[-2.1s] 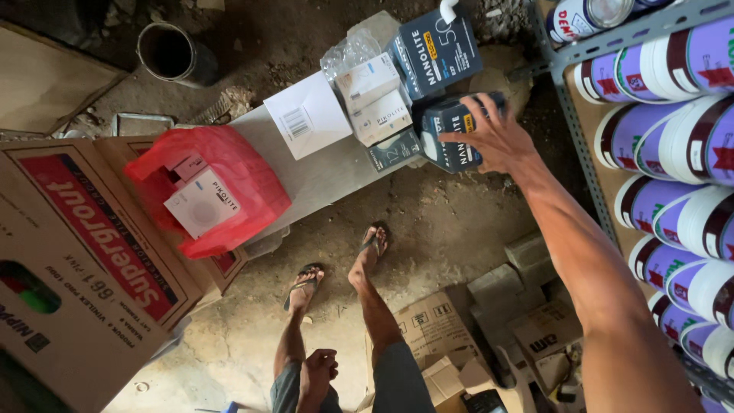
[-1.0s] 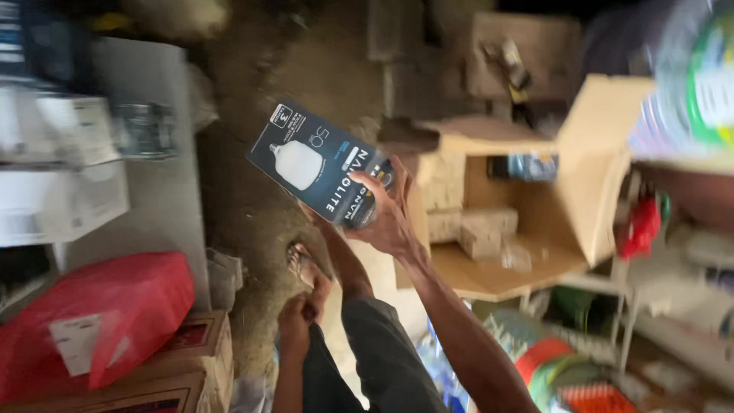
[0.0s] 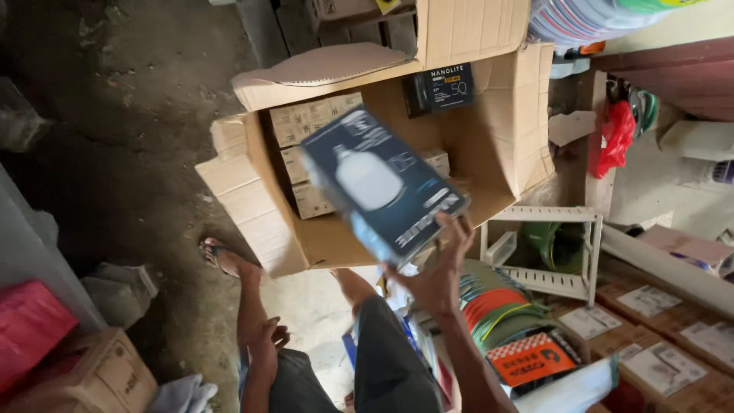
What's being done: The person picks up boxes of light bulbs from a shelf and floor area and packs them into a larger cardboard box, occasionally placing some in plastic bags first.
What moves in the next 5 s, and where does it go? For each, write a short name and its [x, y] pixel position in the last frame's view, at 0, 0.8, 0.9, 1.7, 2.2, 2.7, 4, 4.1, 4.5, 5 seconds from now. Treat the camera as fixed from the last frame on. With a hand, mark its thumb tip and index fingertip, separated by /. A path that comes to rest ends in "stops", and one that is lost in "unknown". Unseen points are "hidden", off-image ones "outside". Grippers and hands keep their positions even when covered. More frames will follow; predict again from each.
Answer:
dark blue Nanolite bulb box: [382, 184] [415, 116] [415, 112] [404, 99] [400, 104] stops
left hand: [276, 327]/[280, 324] [304, 333]/[306, 331] [304, 333]/[306, 333] [286, 311]/[293, 307] [269, 289]/[274, 280] [305, 340]/[308, 339] [162, 299]/[180, 287] [176, 287]/[194, 277] [132, 241]/[124, 228] [201, 262]/[215, 255]
right hand: [384, 271]/[438, 224] [404, 145]/[435, 104] [402, 139]/[434, 100] [385, 115]/[420, 91] [383, 108]/[413, 89] [377, 136]/[418, 112] outside outside outside outside

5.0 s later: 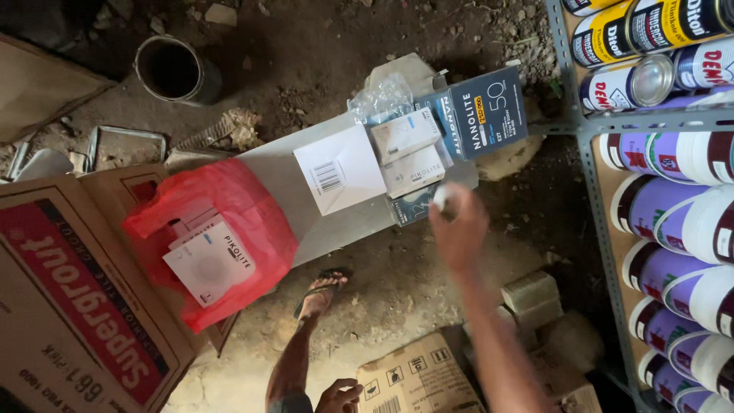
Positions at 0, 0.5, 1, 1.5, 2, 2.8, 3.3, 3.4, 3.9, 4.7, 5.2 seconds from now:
dark blue Nanolite bulb box: [482, 112] [482, 112] [482, 112] [489, 123] [559, 250] outside outside outside outside outside outside
small white pipe elbow: [442, 198] [426, 211] stops
left hand: [360, 392]/[360, 389] [360, 394]/[360, 390] [366, 398]/[364, 392] [367, 396]/[364, 391] [355, 408]/[354, 398] outside outside outside outside outside outside
right hand: [437, 209]/[447, 194] [417, 220]/[431, 210] [547, 136]/[467, 102] [524, 182]/[493, 125] [539, 322]/[591, 275] outside outside outside outside outside outside

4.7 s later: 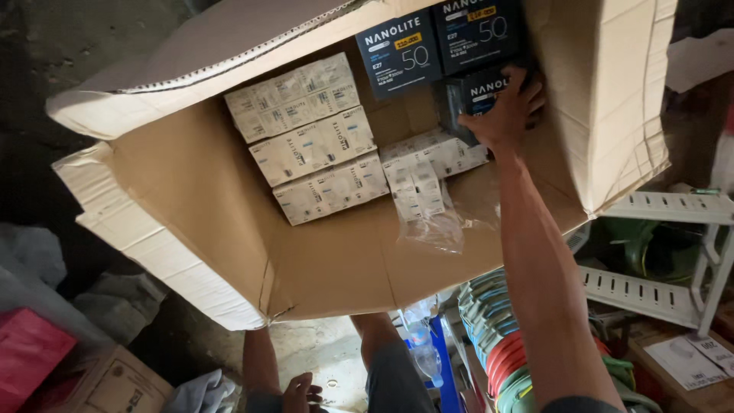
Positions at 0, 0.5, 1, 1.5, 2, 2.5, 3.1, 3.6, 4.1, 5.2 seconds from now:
dark blue Nanolite bulb box: [487, 101] [486, 95] [479, 106] [463, 94] stops
left hand: [310, 382]/[313, 382] [308, 380]/[309, 380] [309, 379]/[311, 380] [312, 368]/[314, 372] [280, 365]/[282, 364] [183, 393]/[179, 386] outside outside outside outside
right hand: [463, 126]/[506, 83] [453, 126]/[490, 79] [441, 147]/[494, 83] [402, 160]/[452, 119] [315, 249]/[336, 213] [193, 346]/[210, 308] outside outside outside outside

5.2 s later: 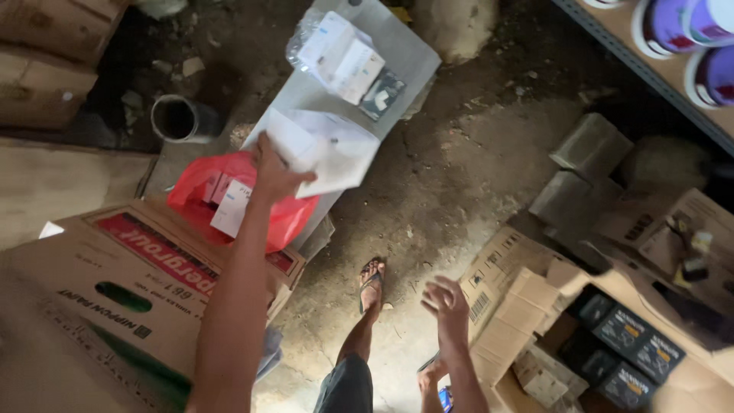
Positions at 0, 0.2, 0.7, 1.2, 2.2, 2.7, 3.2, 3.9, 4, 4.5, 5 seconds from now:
large white Pikolite bulb box: [321, 151] [369, 194] [464, 296] [530, 361] [611, 379] [593, 364] [579, 351] stops
left hand: [316, 183]/[264, 140] [334, 222]/[323, 182] [395, 271]/[431, 253] [491, 339]/[518, 323] [578, 394]/[559, 377] [542, 390]/[530, 378] [543, 389]/[535, 379] [539, 388]/[530, 376] [535, 387]/[526, 375] [506, 377]/[503, 372] [483, 386]/[481, 380]
right hand: [433, 295]/[435, 286] [466, 297]/[479, 273] outside/[619, 361] outside [612, 407]/outside [591, 381]/[641, 392] [576, 364]/[624, 377] [580, 366]/[618, 376] [585, 371]/[621, 380] [543, 397]/[558, 390] [506, 388]/[515, 379]

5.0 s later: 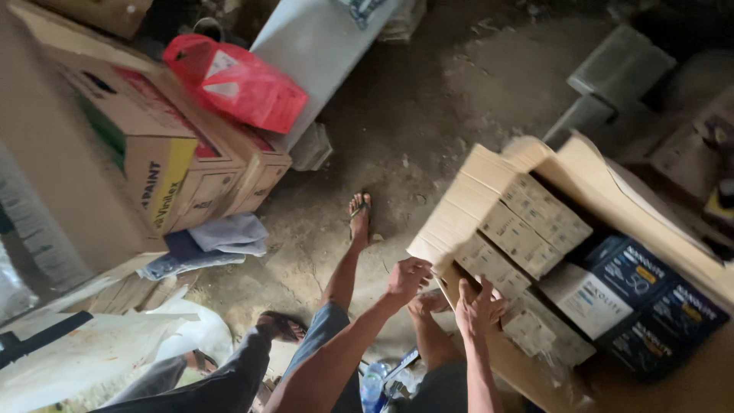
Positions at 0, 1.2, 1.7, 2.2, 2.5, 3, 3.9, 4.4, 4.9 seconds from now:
bundle of small white Pikolite boxes: outside outside outside outside outside outside [337, 43] [415, 108] [492, 216]
left hand: [431, 274]/[433, 272] [345, 206]/[344, 211] [329, 160]/[336, 165] outside/[296, 16] outside outside [300, 19]/[306, 31] [387, 75]/[375, 57] [484, 212]/[471, 169]
right hand: [462, 287]/[477, 285] [348, 170]/[371, 162] [299, 28]/[340, 13] outside outside outside outside [436, 106]/[449, 103] [524, 226]/[534, 229]

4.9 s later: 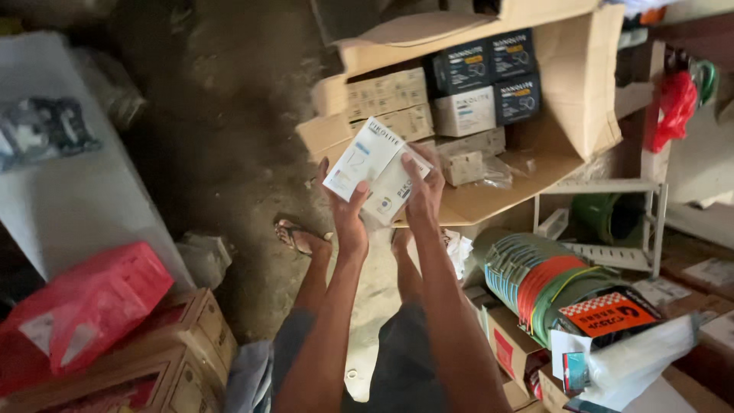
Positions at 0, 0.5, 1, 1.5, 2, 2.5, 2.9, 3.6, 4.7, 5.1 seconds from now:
bundle of small white Pikolite boxes: [376, 170] [432, 171] [435, 170] [414, 173] [409, 180] [417, 179] [442, 172] [466, 167] [472, 159] [475, 158]
small bulb pack in loose clear plastic: [463, 168] [463, 168] [463, 168] [463, 168] [458, 165] [483, 160] [514, 143] [521, 135] stops
left hand: [373, 185]/[326, 166] [432, 177]/[428, 171] [429, 169]/[432, 168] [409, 171]/[411, 170] [403, 179]/[405, 178] [414, 175]/[414, 176] [447, 169]/[428, 165] [475, 161]/[438, 163] [487, 172]/[460, 163] [488, 152]/[460, 142]
right hand: [401, 160]/[408, 150] [465, 161]/[467, 155] [459, 167]/[462, 152] [471, 153]/[490, 141] [446, 179]/[465, 153] [468, 168]/[497, 147] [502, 152]/[539, 129] [520, 138]/[541, 121] [492, 157]/[489, 141] [490, 157]/[487, 138]

